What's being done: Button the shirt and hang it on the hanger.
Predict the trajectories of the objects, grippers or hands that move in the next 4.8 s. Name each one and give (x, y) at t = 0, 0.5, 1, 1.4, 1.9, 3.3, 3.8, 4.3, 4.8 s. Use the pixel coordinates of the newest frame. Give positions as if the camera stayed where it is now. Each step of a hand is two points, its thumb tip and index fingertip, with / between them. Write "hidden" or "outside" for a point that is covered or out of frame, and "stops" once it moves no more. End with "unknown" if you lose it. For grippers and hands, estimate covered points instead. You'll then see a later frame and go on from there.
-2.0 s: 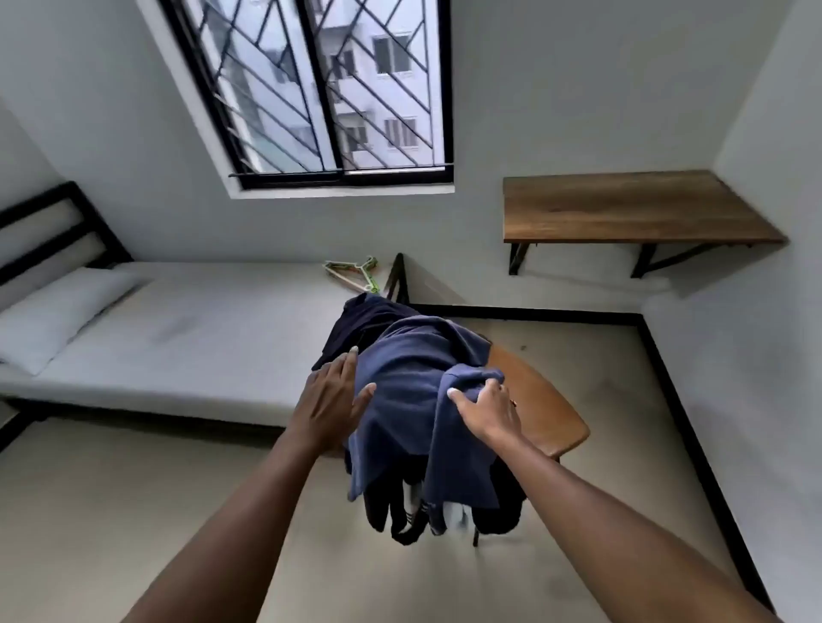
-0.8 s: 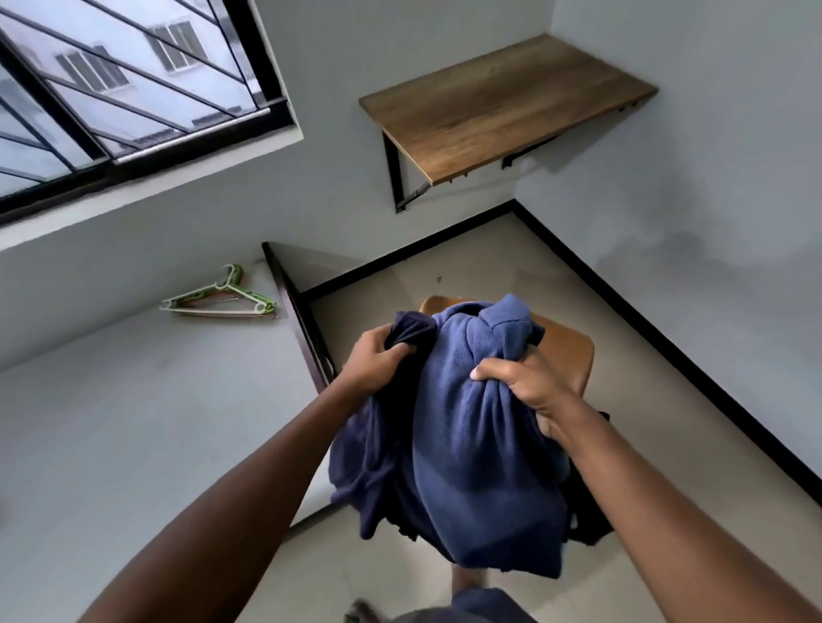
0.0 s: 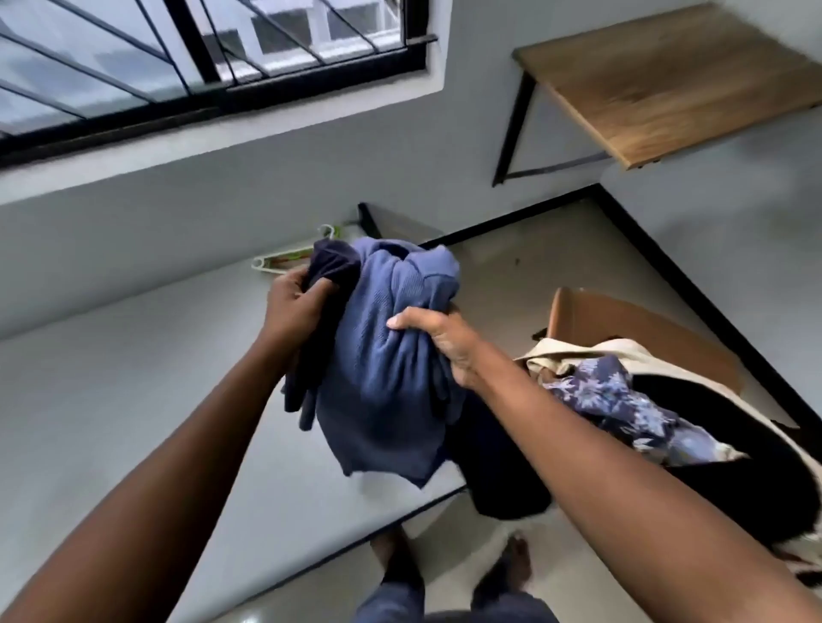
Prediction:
bundle of blue and navy clothes: (385, 366) (376, 416) (420, 443) stops
bundle of black and cream clothes: (726, 443) (726, 443) (778, 524) (782, 496) (769, 496) (304, 409) (297, 421) (317, 388) (317, 388)
navy floral shirt: (623, 409) (623, 409) (623, 409) (623, 409) (623, 409) (623, 409) (623, 409) (668, 469) (674, 464)
left hand: (338, 287)/(345, 288) (360, 380)/(366, 378) (587, 390)/(594, 394) (740, 432)/(685, 437) (795, 457)/(757, 445) (269, 374)/(258, 379) (333, 397)/(341, 380) (626, 383)/(629, 366) (617, 388)/(603, 393)
right hand: (390, 327)/(393, 317) (403, 389)/(401, 383) (738, 414)/(730, 404) outside outside (331, 381)/(339, 382) (395, 413)/(400, 398) (746, 429)/(739, 422) (808, 471)/outside

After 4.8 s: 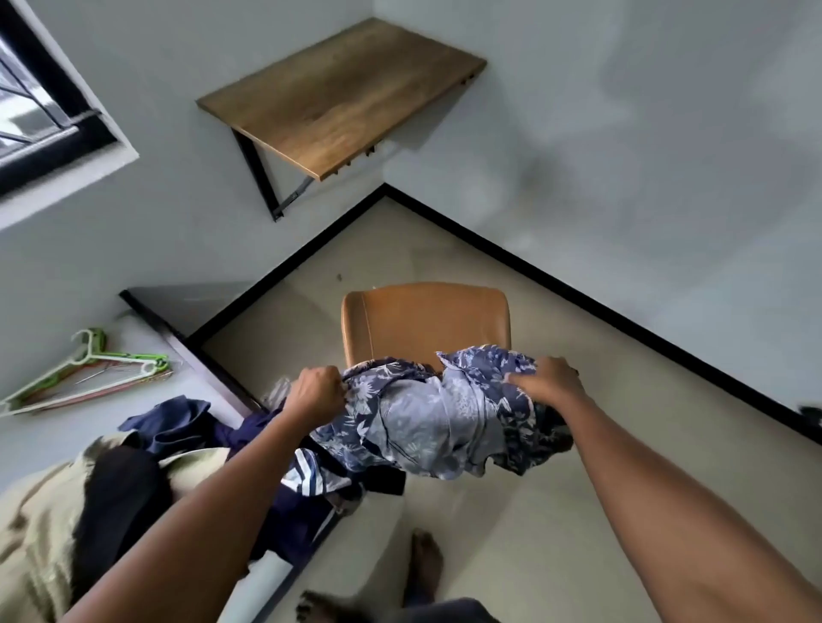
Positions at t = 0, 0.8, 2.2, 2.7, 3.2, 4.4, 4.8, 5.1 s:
navy floral shirt: (439, 417) (438, 432) (28, 564) (7, 575) outside hidden hidden hidden
light blue shirt: hidden (374, 370) (193, 440) (212, 504) stops
left hand: (337, 385)/(332, 393) (387, 407)/(379, 409) outside outside outside unknown
right hand: (502, 379)/(529, 384) (449, 391)/(460, 390) (59, 558)/(86, 528) outside/(11, 490) outside unknown

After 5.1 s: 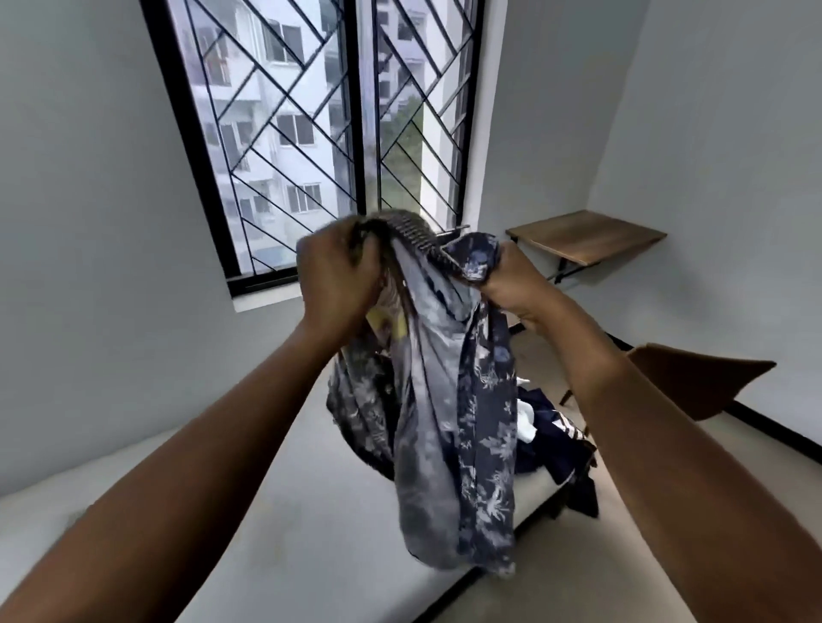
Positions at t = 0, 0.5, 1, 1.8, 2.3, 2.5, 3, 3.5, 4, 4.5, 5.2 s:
navy floral shirt: (434, 392) (329, 457) (361, 399) (384, 430) (363, 449) (382, 410) (408, 345) (409, 365) (405, 364) (366, 378) (366, 397)
left hand: (368, 230)/(365, 256) (300, 416)/(280, 407) (282, 296)/(244, 294) (327, 313)/(312, 314) (374, 243)/(352, 261) (322, 258)/(303, 272) (381, 167)/(392, 167) (378, 156)/(365, 160) (389, 154)/(395, 165) (354, 141)/(357, 144) (373, 177)/(376, 168)
right hand: (447, 275)/(442, 262) (407, 262)/(404, 276) (448, 242)/(460, 256) (484, 308)/(482, 308) (416, 370)/(433, 372) (473, 272)/(483, 292) (463, 181)/(444, 159) (490, 177)/(490, 178) (513, 74)/(499, 98) (418, 161)/(417, 156) (391, 168)/(402, 142)

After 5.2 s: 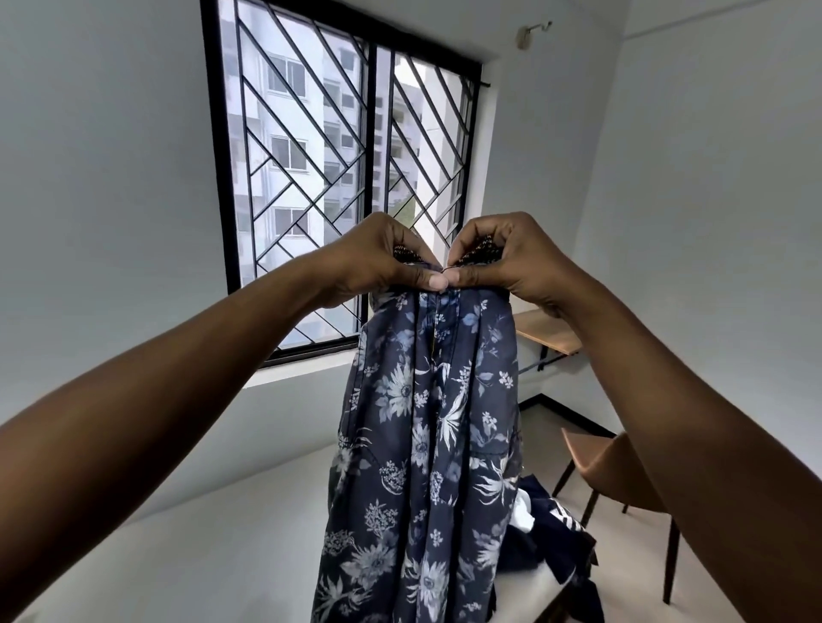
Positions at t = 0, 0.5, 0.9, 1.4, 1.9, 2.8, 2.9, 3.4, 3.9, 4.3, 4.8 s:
navy floral shirt: (424, 450) (411, 441) (379, 442) (380, 437) (368, 443) (326, 461) (325, 463) (330, 476) (330, 471) (337, 510) (362, 521)
left hand: (440, 287)/(433, 279) (421, 285)/(418, 290) (397, 269)/(395, 277) (380, 256)/(376, 265) (374, 267)/(364, 276) (344, 290)/(339, 300) (350, 300)/(343, 308) (331, 297)/(332, 303) (353, 299)/(352, 307) (358, 367)/(352, 359) (374, 394)/(359, 401)
right hand: (448, 281)/(456, 265) (457, 287)/(484, 273) (434, 372)/(449, 372) (410, 361)/(424, 349) (401, 383)/(387, 371) (370, 414)/(347, 366) (366, 420)/(344, 372) (374, 413)/(360, 405) (356, 420)/(360, 417) (374, 398)/(373, 394) (370, 386)/(370, 386)

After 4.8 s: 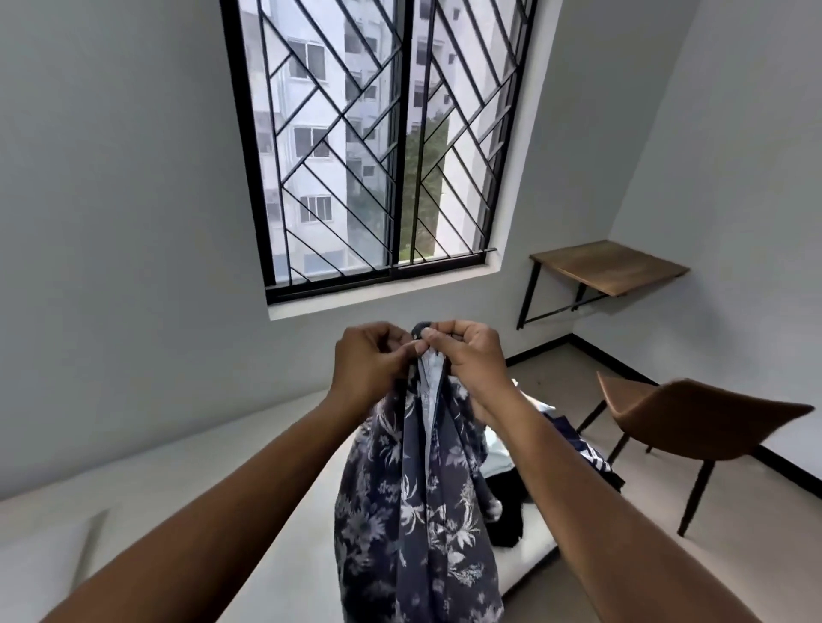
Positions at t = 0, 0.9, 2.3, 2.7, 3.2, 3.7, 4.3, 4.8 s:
navy floral shirt: (417, 482) (366, 401) (330, 494) (344, 499) stops
left hand: (431, 346)/(412, 352) (391, 351)/(385, 351) (382, 511)/(380, 512) (394, 522)/(394, 521) (385, 533)/(386, 531) (388, 535)/(389, 534) (387, 535)/(390, 538) (390, 527)/(389, 533)
right hand: (424, 336)/(423, 334) (398, 354)/(403, 349) (396, 516)/(407, 527) (403, 526)/(419, 532) (387, 535)/(396, 537) (401, 543)/(398, 541) (391, 542)/(394, 541) (389, 533)/(392, 534)

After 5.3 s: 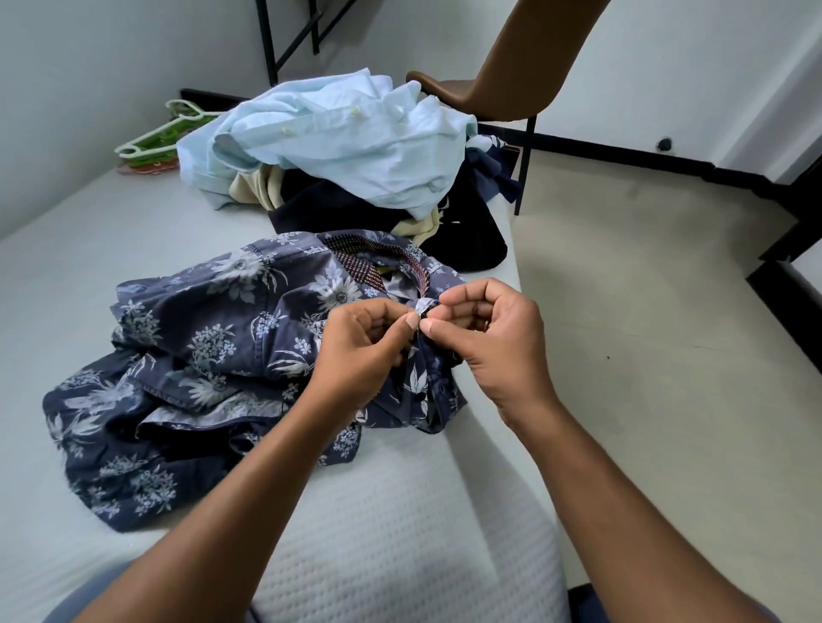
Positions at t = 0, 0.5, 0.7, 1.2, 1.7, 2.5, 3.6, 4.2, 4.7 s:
left hand: (415, 317)/(421, 324) (413, 322)/(420, 333) (411, 314)/(413, 317) (375, 284)/(377, 293) (369, 277)/(373, 291) (383, 286)/(384, 295) (417, 318)/(410, 323) (420, 321)/(417, 323) (417, 328)/(415, 325)
right hand: (425, 322)/(447, 304) (427, 321)/(453, 307) (424, 317)/(437, 314) (441, 318)/(445, 300) (425, 323)/(430, 316) (409, 339)/(416, 346) (449, 314)/(461, 291) (438, 311)/(461, 284) (436, 322)/(454, 296)

